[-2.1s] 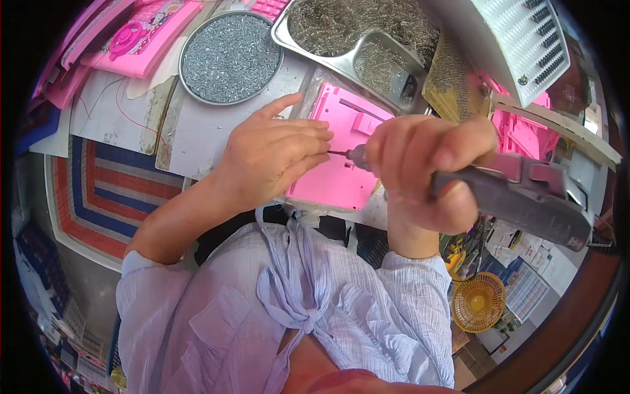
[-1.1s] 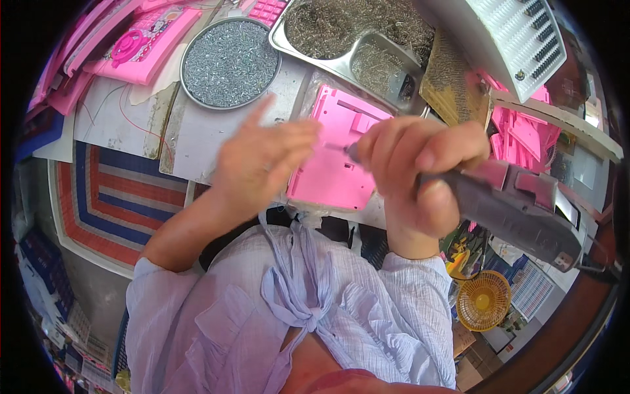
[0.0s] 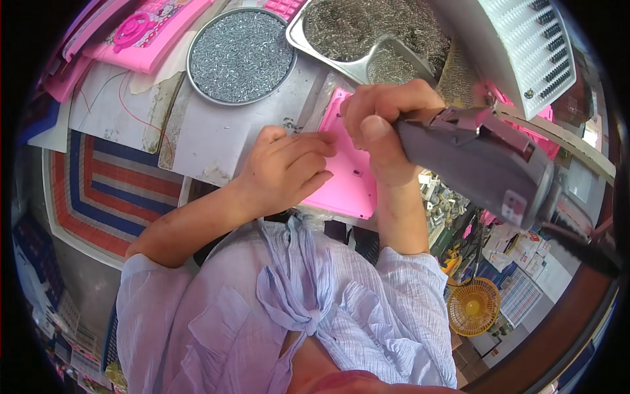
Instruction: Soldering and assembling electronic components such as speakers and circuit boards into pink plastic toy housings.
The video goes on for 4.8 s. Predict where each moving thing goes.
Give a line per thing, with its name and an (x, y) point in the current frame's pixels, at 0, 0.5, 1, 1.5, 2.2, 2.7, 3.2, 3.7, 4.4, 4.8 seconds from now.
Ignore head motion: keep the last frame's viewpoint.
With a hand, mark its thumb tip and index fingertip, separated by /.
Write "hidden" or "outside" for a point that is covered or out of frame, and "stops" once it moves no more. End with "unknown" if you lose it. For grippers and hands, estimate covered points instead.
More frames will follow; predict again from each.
gray electric screwdriver: (463, 158) (473, 217) (465, 222) (415, 216) (459, 269) (457, 268) (450, 265) (386, 270) (479, 196) (479, 188)
closed pink toy housing: (343, 158) (343, 157) (343, 157) (343, 157) (343, 157) (343, 157) (343, 157) (352, 154) (356, 157) (356, 157)
left hand: (324, 175)/(317, 169) (317, 162)/(317, 154) (309, 165)/(304, 151) (242, 61)/(234, 58) (300, 197)/(308, 189) (304, 199)/(310, 191) (295, 207)/(305, 197) (296, 188)/(319, 177) (343, 177)/(365, 168) (347, 177)/(367, 169)
right hand: (354, 116)/(377, 112) (422, 268)/(420, 206) (404, 260)/(413, 205) (305, 209)/(329, 199) (403, 325)/(410, 279) (395, 326)/(399, 278) (373, 312)/(381, 268) (306, 261)/(317, 240) (451, 181)/(462, 165) (463, 194)/(473, 164)

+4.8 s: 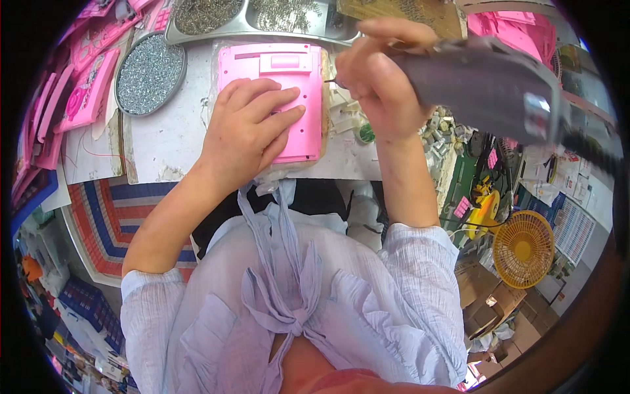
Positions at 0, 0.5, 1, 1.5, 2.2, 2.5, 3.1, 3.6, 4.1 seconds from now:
gray electric screwdriver: (458, 83) (476, 159) (518, 159) (563, 191) (529, 100) outside stops
closed pink toy housing: (271, 102) (271, 105) (291, 110) (169, 156) (157, 197) stops
open pink toy housing with circuit board: hidden hidden hidden hidden hidden hidden (259, 105) (275, 102) (265, 103)
left hand: (282, 128)/(298, 111) (283, 129)/(297, 111) (303, 72)/(300, 50) (143, 148)/(121, 134) (53, 174)/(61, 165) unknown
right hand: (386, 70)/(373, 25) (378, 141)/(377, 104) (493, 177)/(489, 117) (563, 209)/(576, 176) (497, 129)/(471, 49) (475, 152)/(517, 93) (303, 106)/(313, 72) (323, 139)/(321, 120) (304, 142)/(292, 135)

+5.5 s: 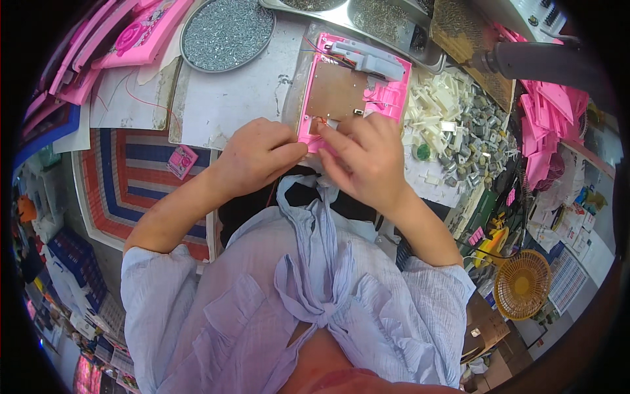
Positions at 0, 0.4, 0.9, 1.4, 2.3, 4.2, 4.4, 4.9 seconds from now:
small round black speaker: hidden hidden (534, 28) (434, 97) (368, 140) stops
white plastic latch: hidden hidden hidden hidden hidden (392, 133) (404, 181) (468, 163)
left hand: (294, 159)/(300, 149) (296, 156)/(301, 146) (292, 160)/(299, 149) (292, 155)/(298, 143) (285, 156)/(297, 145) (367, 128)/(372, 124) (358, 173)/(363, 171) (380, 108)/(382, 100)
right hand: (323, 153)/(323, 134) (318, 149)/(317, 121) (532, 26)/(537, 23) (434, 109)/(445, 95) (381, 144)/(386, 125) (400, 152)/(409, 133) (405, 184)/(410, 163) (469, 175)/(463, 150)

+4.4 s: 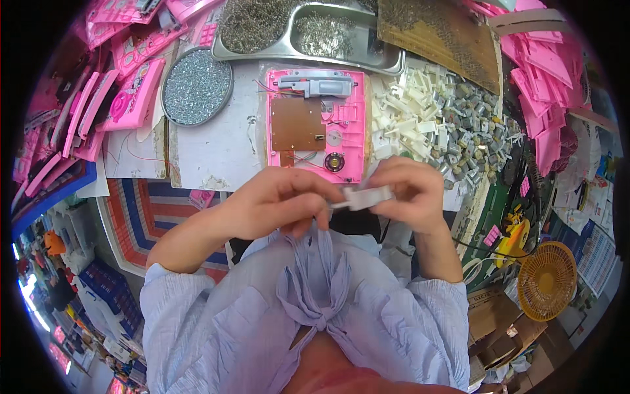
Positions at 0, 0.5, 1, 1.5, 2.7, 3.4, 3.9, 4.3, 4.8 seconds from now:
white plastic latch: (367, 198) (448, 161) (439, 157) (409, 153) (344, 139) stops
small gray metal solenoid: hidden hidden hidden hidden hidden (404, 162) (466, 182) (455, 176) (409, 159)
left hand: (320, 198)/(328, 194) (342, 126)/(342, 119) (340, 144)/(344, 135) (337, 141)/(334, 134) (308, 135)/(309, 128) (404, 160)/(384, 161) (450, 59)/(440, 47) (448, 56)/(443, 50) (444, 86)/(437, 78)
right hand: (376, 199)/(375, 177) (453, 174)/(443, 148) (445, 170)/(436, 147) (407, 165)/(411, 146) (380, 130)/(389, 115) (401, 173)/(406, 153) (460, 197)/(473, 165) (449, 192)/(462, 160) (412, 169)/(412, 149)

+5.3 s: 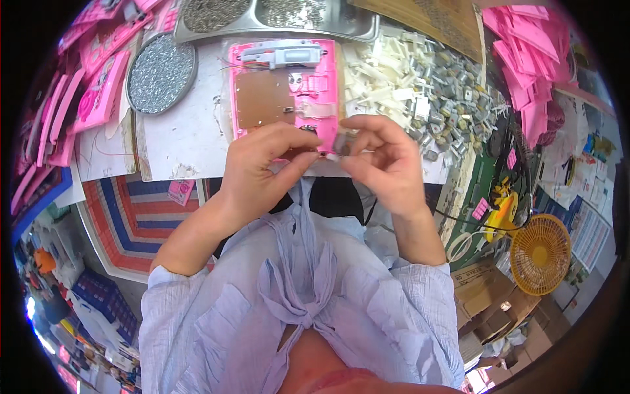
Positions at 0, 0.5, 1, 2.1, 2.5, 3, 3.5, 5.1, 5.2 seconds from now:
small gray metal solenoid: (343, 144) (323, 139) (319, 160) (324, 84) (320, 83) hidden hidden hidden hidden
left hand: (310, 158)/(316, 140) (307, 160)/(304, 128) (304, 164)/(302, 154) (289, 147)/(297, 116) (245, 87)/(240, 70) (249, 95)/(247, 86) (262, 102)/(270, 81) (255, 92)/(252, 76) (253, 91)/(250, 76)
right hand: (347, 160)/(347, 117) (323, 158)/(323, 120) (325, 167)/(323, 154) (327, 95)/(331, 74) (324, 93)/(325, 74) (307, 102)/(304, 86) (304, 110)/(304, 94) (299, 93)/(298, 85) (299, 91)/(298, 83)

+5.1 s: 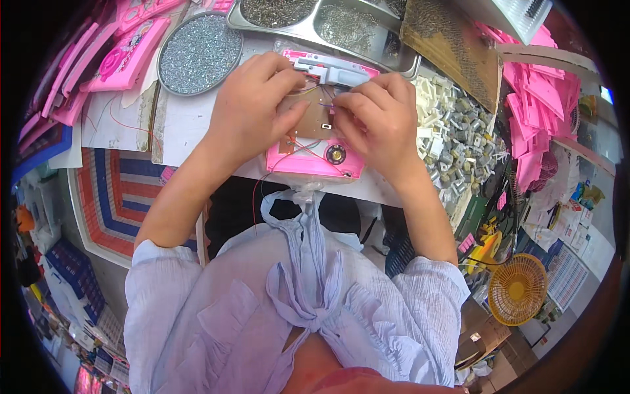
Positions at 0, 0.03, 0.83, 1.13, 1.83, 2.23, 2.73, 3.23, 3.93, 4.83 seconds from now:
left hand: (298, 100)/(301, 85) (296, 99)/(298, 84) (285, 92)/(283, 86) (284, 93)/(283, 85) (250, 108)/(252, 93) (295, 108)/(307, 86) (306, 104)/(315, 82) (341, 87)/(349, 77) (323, 99)/(323, 84) (305, 133)/(314, 126)
right hand: (339, 113)/(342, 106) (339, 111)/(342, 103) (316, 97)/(311, 86) (305, 91)/(299, 67) (294, 127)/(279, 101) (323, 116)/(314, 103) (359, 92)/(363, 67) (373, 91)/(372, 66) (347, 138)/(353, 119) (359, 139)/(364, 126)

